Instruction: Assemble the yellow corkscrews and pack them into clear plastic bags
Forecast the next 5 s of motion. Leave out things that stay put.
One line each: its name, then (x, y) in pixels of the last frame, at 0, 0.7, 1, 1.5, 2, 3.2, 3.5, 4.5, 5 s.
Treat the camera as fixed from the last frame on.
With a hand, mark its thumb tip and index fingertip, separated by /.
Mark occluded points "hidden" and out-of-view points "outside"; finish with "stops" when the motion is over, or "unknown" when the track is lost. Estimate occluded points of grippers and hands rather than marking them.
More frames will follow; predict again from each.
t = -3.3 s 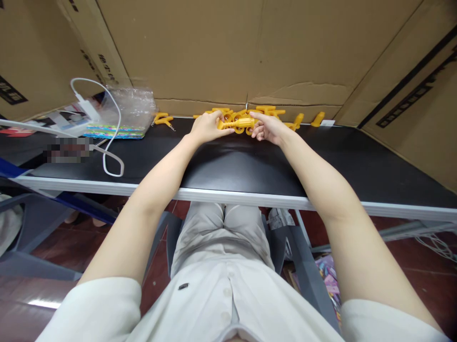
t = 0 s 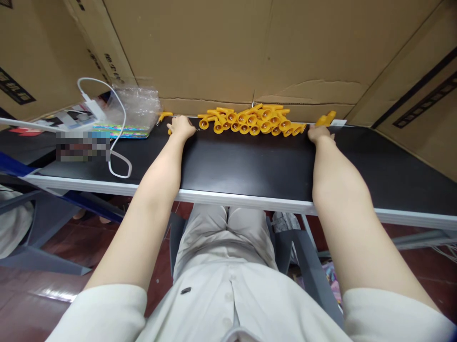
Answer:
yellow T-handle with metal screw: (171, 129) (186, 130) (180, 106) (221, 118) (224, 127) (228, 123) stops
yellow corkscrew sleeve: hidden (326, 122) (330, 104) (260, 116) (257, 125) (251, 121) (252, 121) (250, 121) (249, 124)
left hand: (193, 131)/(191, 127) (184, 133)/(178, 122) (186, 120)/(180, 104) (216, 124)/(218, 116) (220, 131)/(222, 125) (224, 129)/(227, 123) (224, 128)/(228, 121) (226, 127)/(228, 119) (227, 131)/(227, 121)

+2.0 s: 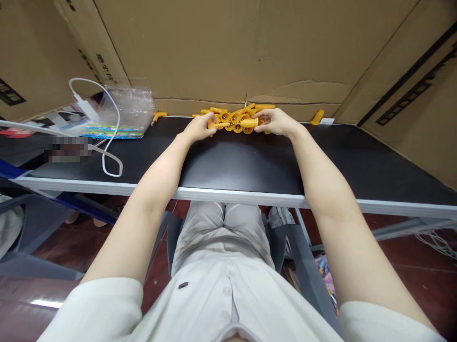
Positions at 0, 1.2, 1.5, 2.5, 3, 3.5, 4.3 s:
yellow corkscrew sleeve: (249, 123) (243, 120) (244, 119) (243, 120) (241, 123) stops
right hand: (249, 133)/(252, 121) (241, 103)/(245, 122) (242, 107)/(247, 124) (245, 103)/(246, 122) (241, 104)/(244, 126) (237, 125)/(245, 119) (236, 125)/(246, 120)

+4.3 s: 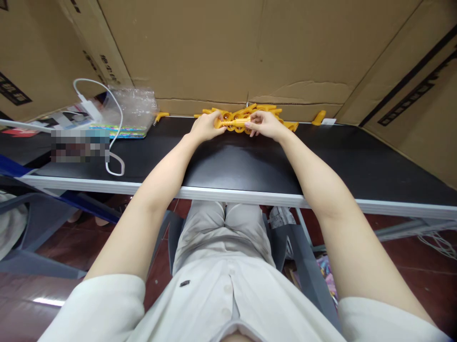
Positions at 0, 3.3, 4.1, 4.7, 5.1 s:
yellow T-handle with metal screw: (161, 115) (161, 115) (176, 120) (183, 128) (169, 90)
yellow corkscrew sleeve: (318, 118) (319, 120) (330, 116) (324, 111) (307, 77)
left hand: (223, 130)/(222, 122) (176, 128)/(166, 124) (180, 130)/(178, 119) (183, 131)/(173, 125) (172, 98)/(167, 95)
right hand: (237, 126)/(248, 120) (305, 128)/(309, 125) (324, 122)/(328, 114) (316, 118)/(327, 108) (300, 93)/(308, 72)

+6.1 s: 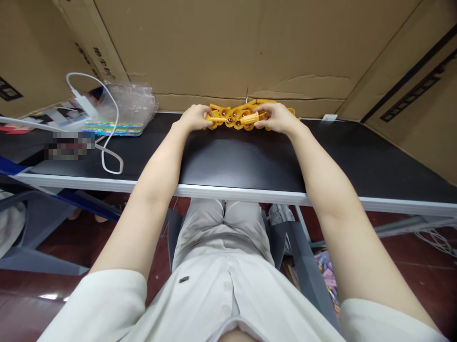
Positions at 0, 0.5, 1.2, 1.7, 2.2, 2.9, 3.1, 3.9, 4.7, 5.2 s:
left hand: (212, 126)/(212, 120) (214, 127)/(214, 123) (220, 127)/(218, 123) (221, 127)/(219, 125) (222, 127)/(221, 123) (223, 127)/(221, 120) stops
right hand: (248, 128)/(250, 115) (245, 130)/(249, 118) (235, 113)/(246, 120) (236, 115)/(245, 120) (240, 111)/(249, 122) (242, 102)/(246, 121) (242, 103)/(247, 121) (242, 123)/(246, 122) (241, 111)/(248, 121) (242, 111)/(247, 122)

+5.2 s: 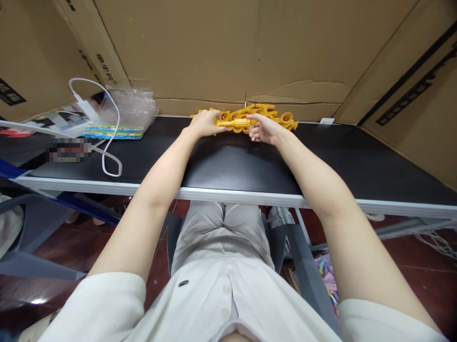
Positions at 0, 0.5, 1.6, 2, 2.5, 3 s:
right hand: (241, 115)/(246, 125) (243, 113)/(248, 125) (237, 114)/(242, 123) (239, 130)/(243, 121) stops

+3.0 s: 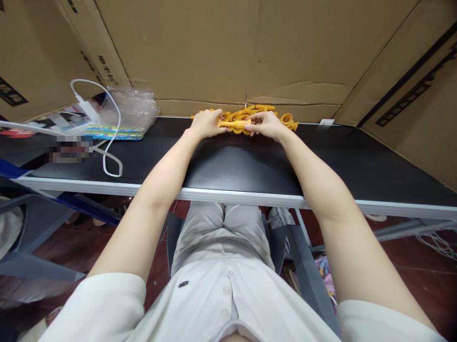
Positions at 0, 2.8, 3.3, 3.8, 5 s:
pile of yellow corkscrews: (246, 116) (291, 125) stops
clear plastic bag with colored header: hidden hidden (136, 95) (199, 106) (196, 127)
right hand: (236, 129)/(243, 122) (287, 118)/(292, 115) (278, 118)/(280, 119) (257, 109)/(260, 106) (253, 120)/(255, 117)

